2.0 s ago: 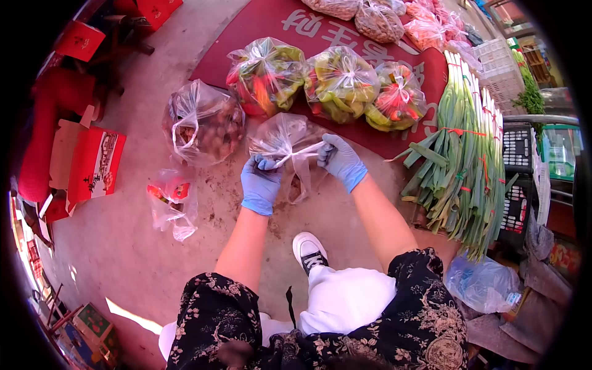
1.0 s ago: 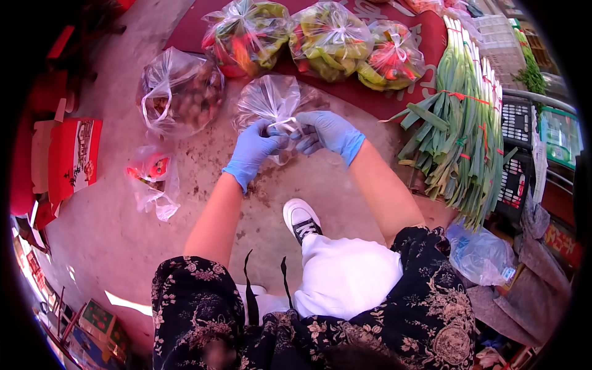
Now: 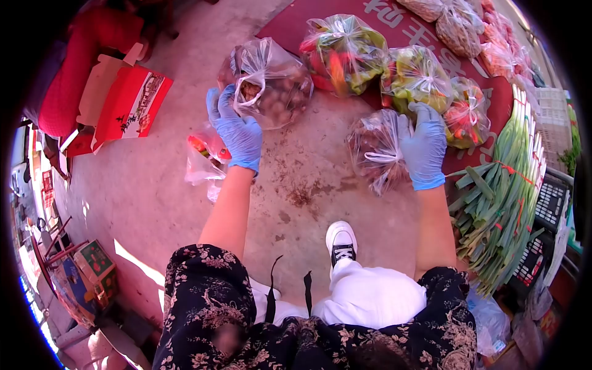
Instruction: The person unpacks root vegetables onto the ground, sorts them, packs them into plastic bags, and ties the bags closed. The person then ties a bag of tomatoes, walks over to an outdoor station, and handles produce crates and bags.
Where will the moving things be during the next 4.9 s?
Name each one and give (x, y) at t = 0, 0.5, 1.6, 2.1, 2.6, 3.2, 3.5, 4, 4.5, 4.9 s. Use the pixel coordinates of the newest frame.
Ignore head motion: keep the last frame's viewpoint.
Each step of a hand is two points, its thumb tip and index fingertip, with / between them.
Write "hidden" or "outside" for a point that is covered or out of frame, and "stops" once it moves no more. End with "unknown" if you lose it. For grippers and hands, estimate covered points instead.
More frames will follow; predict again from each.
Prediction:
large clear bag of root vegetables: (266, 83) (264, 85) (303, 142) (299, 139) (301, 136) (295, 137) (292, 138) (299, 130) stops
clear bag with tomatoes: (207, 157) (207, 157) (207, 157) (207, 157) (207, 157) (207, 157) (207, 157) (207, 159) (203, 153) (187, 165)
left hand: (241, 115)/(231, 87) (238, 101)/(230, 93) (274, 148)/(283, 148) (257, 135)/(260, 145) (312, 175)/(319, 154) (268, 150)/(271, 147) (266, 164)/(260, 153) (198, 184)/(181, 162) (175, 195)/(182, 191) (136, 206)/(144, 199)
right hand: (405, 115)/(415, 107) (288, 68)/(276, 75) (337, 138)/(335, 142) (327, 144)/(333, 144) (308, 165)/(304, 176) (318, 149)/(327, 120) (299, 126)/(304, 121) (217, 161)/(222, 145) (218, 127)/(216, 135) (203, 157)/(214, 157)

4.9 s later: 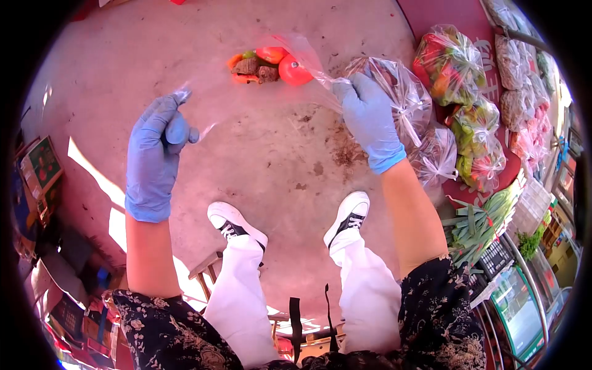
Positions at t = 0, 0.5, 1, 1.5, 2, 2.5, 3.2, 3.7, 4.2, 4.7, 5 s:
clear bag with tomatoes: (270, 68) outside hidden hidden hidden hidden hidden hidden hidden hidden hidden
left hand: (171, 101)/(188, 92) outside unknown
right hand: (338, 84)/(344, 90) outside unknown

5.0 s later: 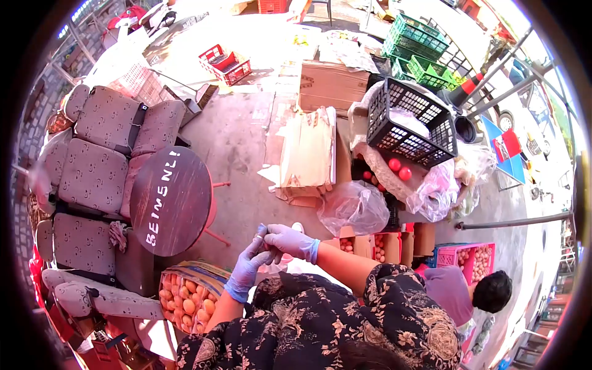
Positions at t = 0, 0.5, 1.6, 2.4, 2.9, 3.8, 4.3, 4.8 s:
clear bag with tomatoes: (276, 264) (260, 111) (242, 33) (301, 44) stops
left hand: (268, 254)/(263, 230) (259, 130)/(259, 122) (244, 25)/(247, 30) outside/(268, 3) (252, 1)/(255, 4) (260, 1)/(263, 6) outside/(279, 1) (294, 2)/(298, 4)
right hand: (263, 239)/(260, 243) (258, 126)/(260, 130) (241, 28)/(239, 31) (270, 2)/(270, 4) (258, 2)/(257, 4) (232, 37)/(239, 33) (256, 16)/(262, 16) (279, 23)/(284, 24)

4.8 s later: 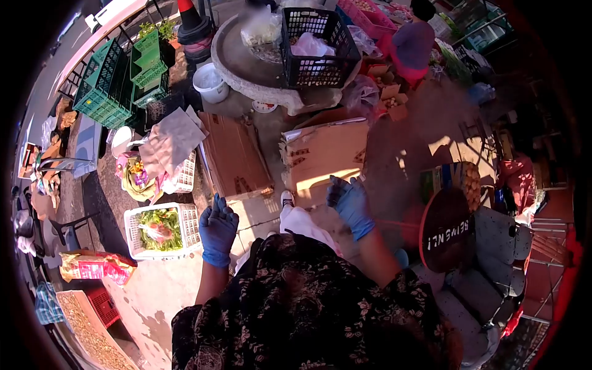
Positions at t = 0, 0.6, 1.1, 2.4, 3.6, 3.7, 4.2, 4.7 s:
clear bag of pale cabbages: (262, 28) (262, 28) (262, 28) (262, 28) (266, 22) (268, 23) (261, 37) (244, 50)
left hand: (208, 210)/(216, 196) (186, 183)/(192, 169) (155, 185)/(160, 171) (236, 100)/(245, 91) (269, 11)/(257, 1) (271, 10)/outside (254, 18)/(252, 22) (229, 33)/(231, 35)
right hand: (354, 178)/(334, 178) (300, 105)/(288, 109) (262, 106)/(252, 110) (350, 91)/(340, 91) (279, 20)/(285, 17) stops

